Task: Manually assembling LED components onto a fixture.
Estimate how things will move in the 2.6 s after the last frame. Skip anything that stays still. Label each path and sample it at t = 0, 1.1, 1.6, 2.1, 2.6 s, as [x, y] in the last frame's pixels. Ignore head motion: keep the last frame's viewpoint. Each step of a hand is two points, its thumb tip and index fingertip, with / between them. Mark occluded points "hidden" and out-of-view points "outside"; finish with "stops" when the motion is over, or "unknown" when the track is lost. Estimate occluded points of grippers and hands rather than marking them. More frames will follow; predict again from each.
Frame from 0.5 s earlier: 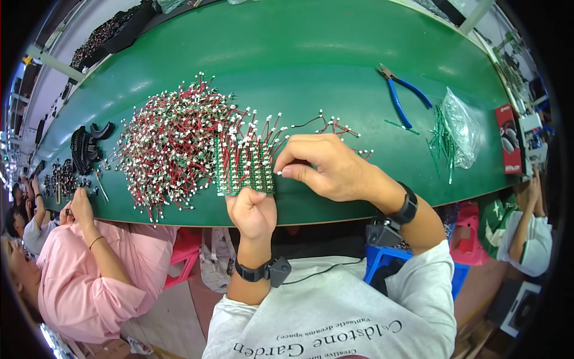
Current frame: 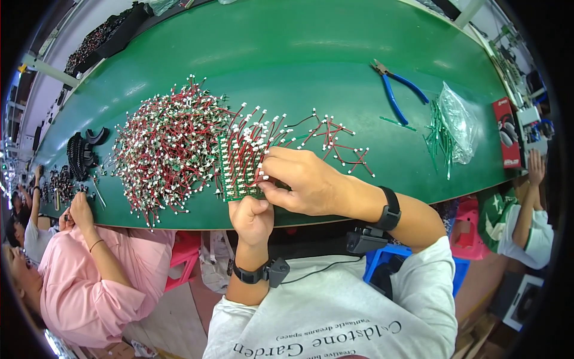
short red wire with white connectors: [262, 176] [271, 186] [272, 192] hidden hidden
left hand: [259, 206]/[249, 163] [258, 205]/[258, 164] [258, 202]/[261, 170] [235, 198]/[225, 151] [232, 197]/[225, 153]
right hand: [265, 189]/[267, 181] [275, 186]/[277, 181] [278, 184]/[273, 179] [293, 125]/[291, 119] [290, 155]/[283, 149]

